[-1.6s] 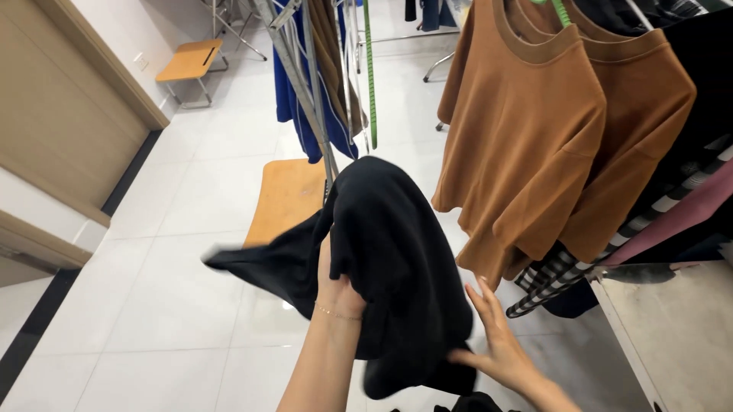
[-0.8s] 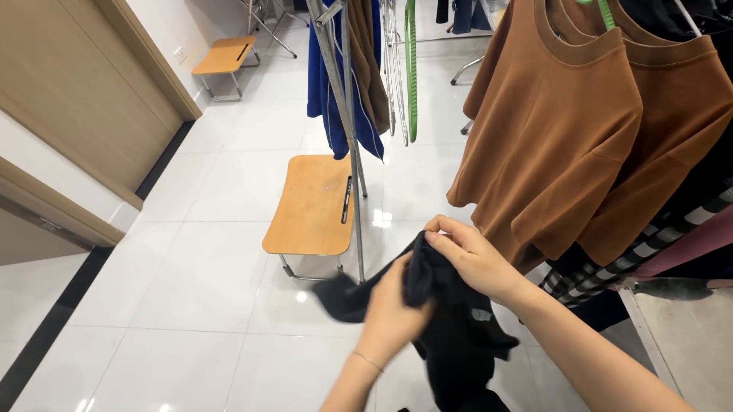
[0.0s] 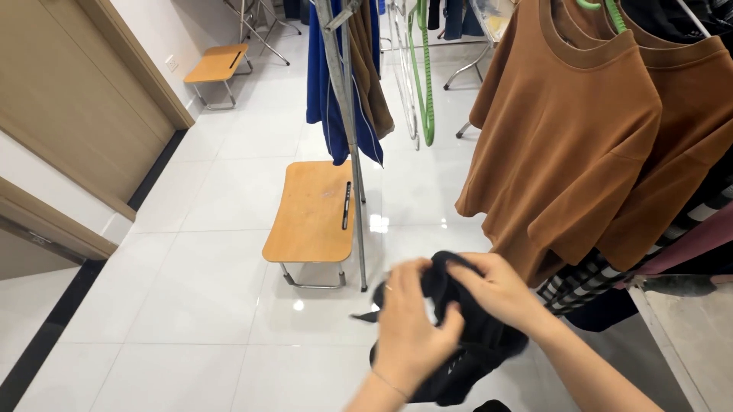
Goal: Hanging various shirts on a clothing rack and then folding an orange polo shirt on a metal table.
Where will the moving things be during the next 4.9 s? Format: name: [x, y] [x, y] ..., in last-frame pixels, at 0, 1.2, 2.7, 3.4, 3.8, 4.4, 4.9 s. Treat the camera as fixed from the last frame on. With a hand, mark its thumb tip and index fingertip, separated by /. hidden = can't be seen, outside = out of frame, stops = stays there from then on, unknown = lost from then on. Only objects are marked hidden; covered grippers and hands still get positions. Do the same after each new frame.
black graphic T-shirt: [464, 338] [394, 197] [413, 320] [339, 333] [342, 339] [510, 275] [530, 126]
green plastic hanger: [423, 69] [428, 70] [490, 286] [351, 266] [390, 256] [591, 186] outside
left hand: [452, 307]/[431, 267] [377, 182]/[385, 163] [418, 274]/[425, 247] [260, 291]/[226, 298] [289, 283]/[293, 271] [431, 224]/[414, 189] [563, 103]/[545, 77]
right hand: [446, 264]/[436, 275] [418, 72]/[419, 68] [510, 341]/[481, 301] [458, 274]/[445, 274] [426, 263]/[429, 253] [625, 232]/[624, 236] [579, 16]/[578, 20]

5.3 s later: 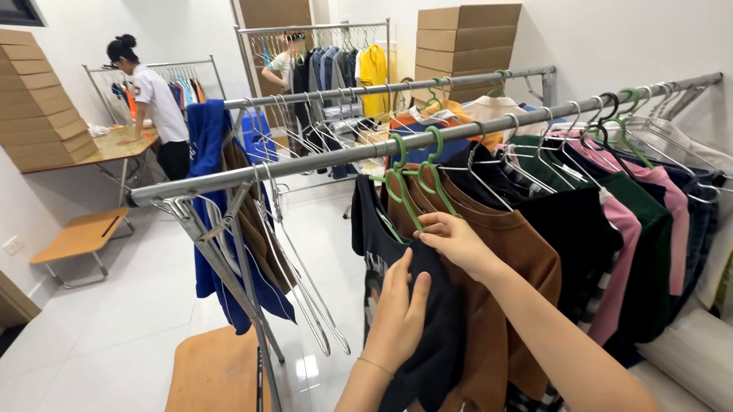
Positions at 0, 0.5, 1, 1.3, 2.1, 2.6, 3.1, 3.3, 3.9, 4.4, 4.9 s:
green plastic hanger: [401, 197] [411, 210] stops
left hand: [423, 277]/[409, 251] [491, 379]/[494, 355] outside outside unknown
right hand: [422, 236]/[416, 223] outside/[605, 410] outside unknown

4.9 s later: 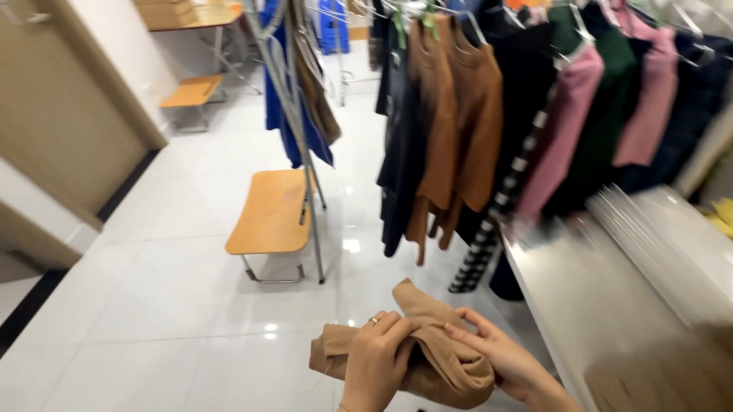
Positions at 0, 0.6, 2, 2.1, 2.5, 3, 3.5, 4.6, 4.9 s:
tan long-sleeve shirt: [429, 355] [392, 256] [359, 296] [359, 297] [334, 285] [296, 274] [287, 296] [313, 195] [293, 171]
left hand: [408, 330]/[413, 337] [328, 255]/[335, 247] [338, 299]/[357, 295] [338, 303]/[361, 295] [362, 324]/[386, 314] [309, 254]/[317, 258] [295, 247]/[305, 248] [274, 181]/[280, 181] [267, 164]/[278, 137]
right hand: [447, 326]/[444, 322] [426, 206]/[429, 208] [307, 283]/[316, 303] [307, 285]/[314, 310] [334, 260]/[323, 259] [299, 344]/[304, 344] [322, 258]/[305, 249] [369, 108]/[363, 109] [340, 64]/[342, 69]

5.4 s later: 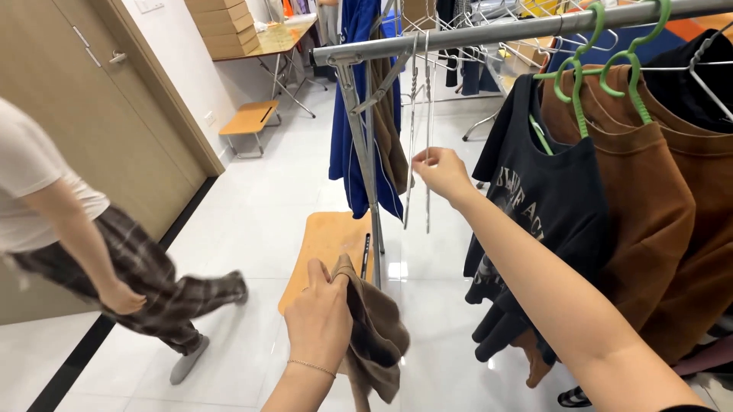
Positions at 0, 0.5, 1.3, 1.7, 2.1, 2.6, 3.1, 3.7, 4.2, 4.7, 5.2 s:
tan long-sleeve shirt: [369, 338] [400, 397] [386, 330] outside outside outside [494, 299] [526, 282] [525, 237] [457, 279] [457, 279]
silver wire hanger: [411, 154] [523, 279] outside outside outside [548, 407] [521, 233] [603, 212] [536, 90] [519, 95] hidden
silver wire hanger: [428, 149] [428, 149] [428, 149] [428, 149] [428, 149] [428, 149] [428, 149] [443, 129] [427, 156] [420, 138] hidden
left hand: [326, 299]/[343, 260] [334, 346]/[352, 336] outside outside outside [360, 388]/[363, 376] [482, 287]/[456, 254] [503, 124]/[437, 148] [468, 185]/[427, 186] [505, 302]/[485, 275] outside
right hand: [416, 161]/[416, 161] [528, 252]/[517, 227] outside outside outside outside [558, 318]/[535, 291] [651, 297]/[657, 295] [563, 167]/[560, 146] [556, 286]/[563, 249] outside

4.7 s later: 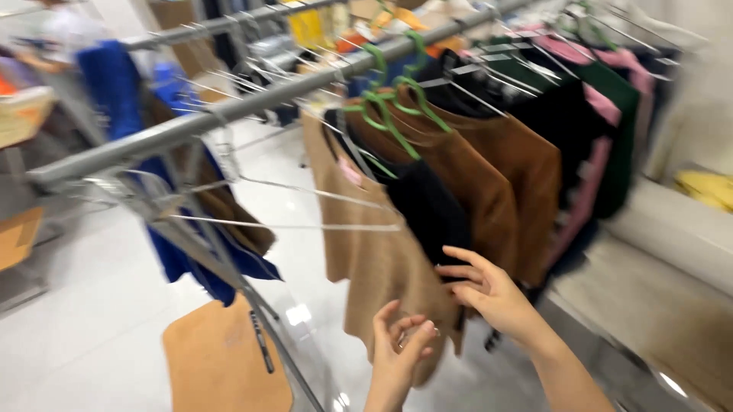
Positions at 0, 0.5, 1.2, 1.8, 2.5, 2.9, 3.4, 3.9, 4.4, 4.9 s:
left hand: [428, 325]/[397, 305] [597, 364]/[588, 348] outside unknown
right hand: [457, 288]/[445, 251] outside unknown

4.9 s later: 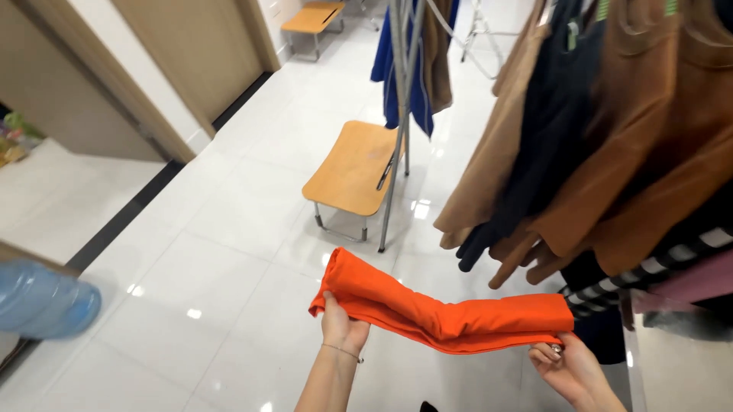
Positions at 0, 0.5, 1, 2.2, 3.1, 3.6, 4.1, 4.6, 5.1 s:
silver wire hanger: [464, 34] [464, 34] [464, 34] [464, 34] [464, 34] [462, 24] [479, 147] [420, 174] [416, 181]
orange polo shirt: [441, 318] [394, 297] [301, 270] [354, 275] [369, 229] [356, 137] [364, 126] [368, 107] [367, 133]
left hand: [328, 291]/[344, 281] [298, 266]/[318, 257] [298, 206]/[331, 219] [331, 236]/[345, 256] [335, 202]/[358, 180] [356, 115]/[359, 115] [342, 104]/[357, 95] [381, 137]/[392, 130] [371, 113]/[355, 113]
right hand: [545, 330]/[559, 340] [506, 324]/[510, 329] [372, 312]/[382, 257] [373, 270]/[374, 255] [384, 162]/[377, 159] [465, 30]/[461, 23] [475, 153]/[478, 139] [431, 192]/[428, 184] [463, 189]/[437, 187]

